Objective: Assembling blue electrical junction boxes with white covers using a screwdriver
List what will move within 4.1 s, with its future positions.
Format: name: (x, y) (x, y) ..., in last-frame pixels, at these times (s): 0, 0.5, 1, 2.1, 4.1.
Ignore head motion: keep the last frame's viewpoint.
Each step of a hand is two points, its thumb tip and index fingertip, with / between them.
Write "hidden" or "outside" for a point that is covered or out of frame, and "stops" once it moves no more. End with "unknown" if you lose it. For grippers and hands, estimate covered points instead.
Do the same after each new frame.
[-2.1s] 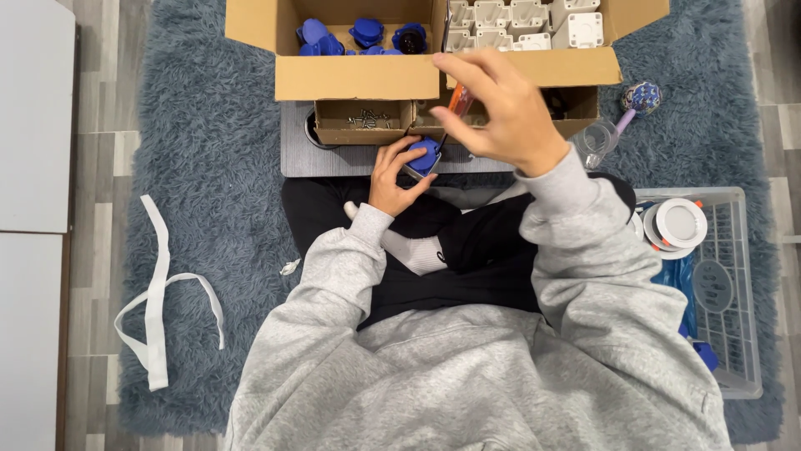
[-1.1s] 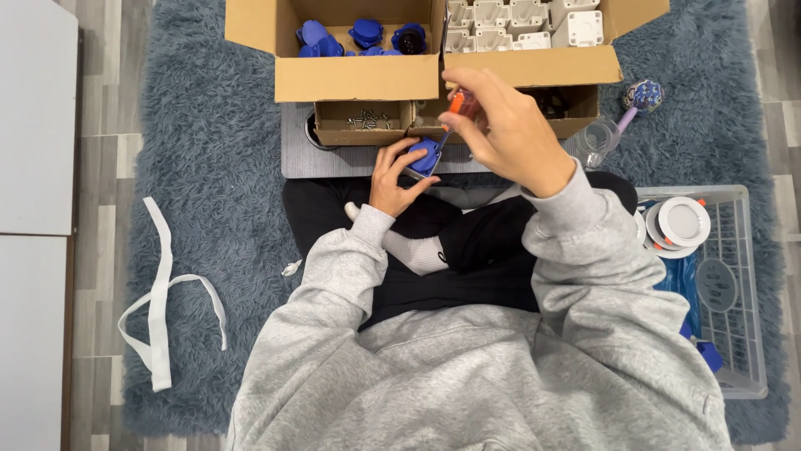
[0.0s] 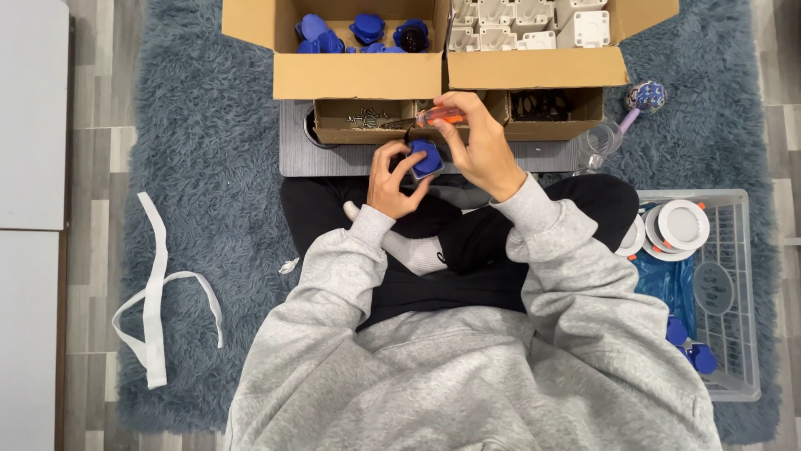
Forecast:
orange-handled screwdriver: (429, 118) (443, 108) (479, 99) (498, 106) (485, 103)
small metal screw: hidden hidden (377, 114) (373, 123) (443, 142)
left hand: (431, 176)/(425, 152) (436, 172)/(415, 151) (382, 117)/(380, 105) (369, 132)/(360, 128) (438, 171)/(424, 146)
right hand: (435, 119)/(444, 101) (457, 109)/(469, 88) (509, 95)/(533, 73) (538, 105)/(563, 76) (517, 86)/(532, 75)

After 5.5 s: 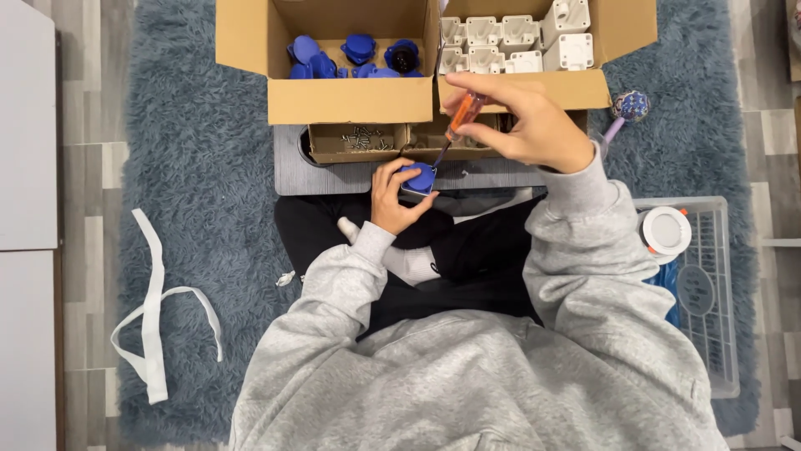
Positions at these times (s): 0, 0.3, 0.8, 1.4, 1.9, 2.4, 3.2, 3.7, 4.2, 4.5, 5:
right hand: (462, 137)/(447, 77) (437, 125)/(451, 74) (459, 138)/(446, 82) (478, 137)/(447, 77) (439, 116)/(455, 65) (455, 135)/(445, 81) (452, 139)/(440, 87) (456, 139)/(437, 83) (431, 134)/(431, 89) (459, 134)/(435, 78) (431, 122)/(437, 78)

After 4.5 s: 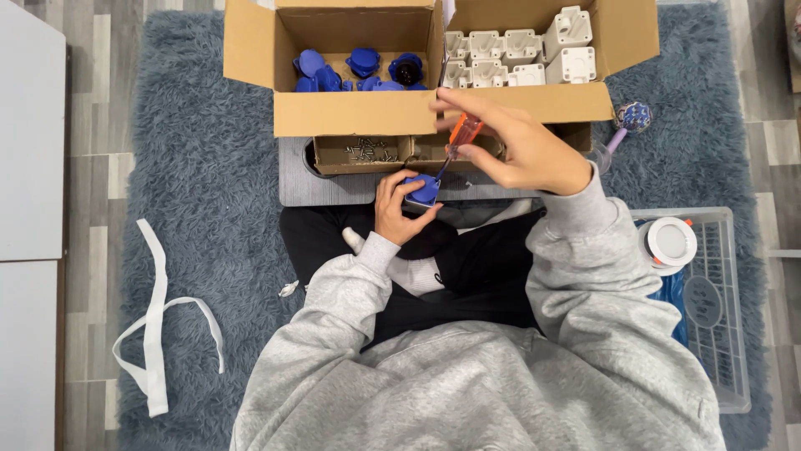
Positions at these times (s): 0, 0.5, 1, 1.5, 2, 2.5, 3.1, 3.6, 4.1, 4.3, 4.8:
right hand: (463, 146)/(440, 93) (436, 134)/(442, 92) (447, 148)/(441, 110) (458, 155)/(435, 103) (437, 139)/(440, 95) (438, 144)/(446, 100) (449, 154)/(442, 111) (441, 149)/(446, 101) (445, 151)/(444, 109) (437, 151)/(449, 106) (444, 155)/(448, 110)

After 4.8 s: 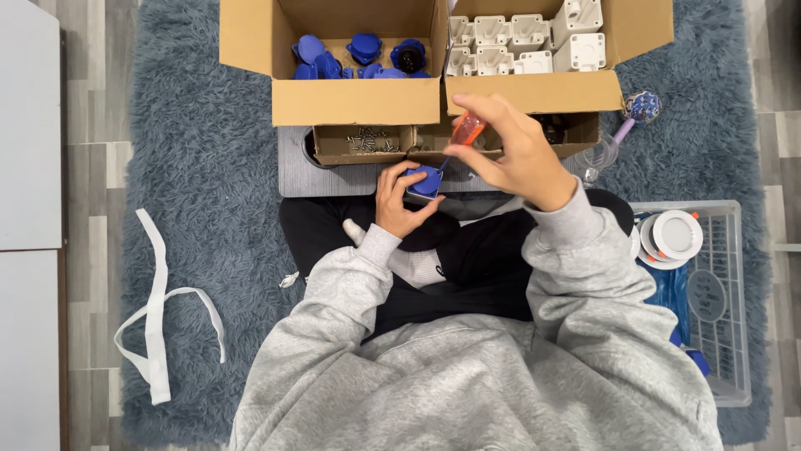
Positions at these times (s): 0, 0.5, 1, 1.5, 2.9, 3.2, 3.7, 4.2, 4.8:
orange-handled screwdriver: (462, 137) (472, 133) (497, 123) (427, 133) (487, 148) (495, 150) (500, 152) (488, 159) (452, 181)
left hand: (441, 195)/(425, 174) (441, 196)/(423, 173) (440, 196)/(421, 174) (439, 195)/(426, 168) (378, 148)/(382, 134) (377, 140)/(383, 135) (374, 156)/(371, 150) (370, 164)/(364, 160) (447, 205)/(446, 173)
right hand: (448, 144)/(454, 95) (461, 137)/(480, 85) (503, 120)/(538, 77) (431, 140)/(448, 120) (511, 151)/(546, 135) (523, 151)/(555, 139) (535, 151)/(564, 138) (518, 161)/(548, 147) (436, 198)/(460, 159)

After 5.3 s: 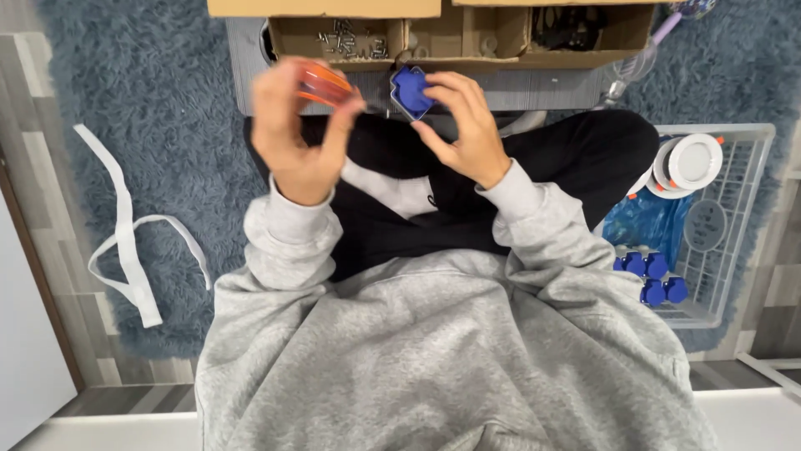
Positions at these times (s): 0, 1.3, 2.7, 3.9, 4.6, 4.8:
orange-handled screwdriver: (333, 88) (388, 75) (391, 79) (396, 86) (397, 92) (398, 92)
left hand: (363, 100)/(300, 64) (416, 88)/(399, 36) (389, 84)/(407, 32) (418, 101)/(415, 47) (391, 93)/(418, 52) (422, 105)/(417, 52)

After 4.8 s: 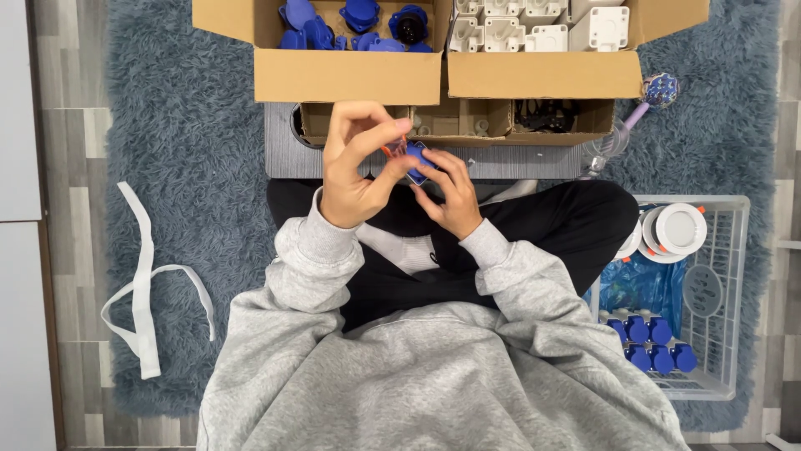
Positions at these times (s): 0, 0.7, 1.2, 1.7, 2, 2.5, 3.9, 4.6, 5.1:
orange-handled screwdriver: (396, 147) (394, 143) (399, 139) (399, 137) (398, 140) (399, 143) (395, 140) (388, 149) (335, 103)
left hand: (415, 157)/(410, 117) (401, 145)/(410, 111) (406, 147)/(413, 112) (413, 147)/(412, 110) (414, 150)/(411, 109) (415, 152)/(412, 112) (402, 140)/(410, 109) (395, 149)/(388, 121) (352, 108)/(318, 83)

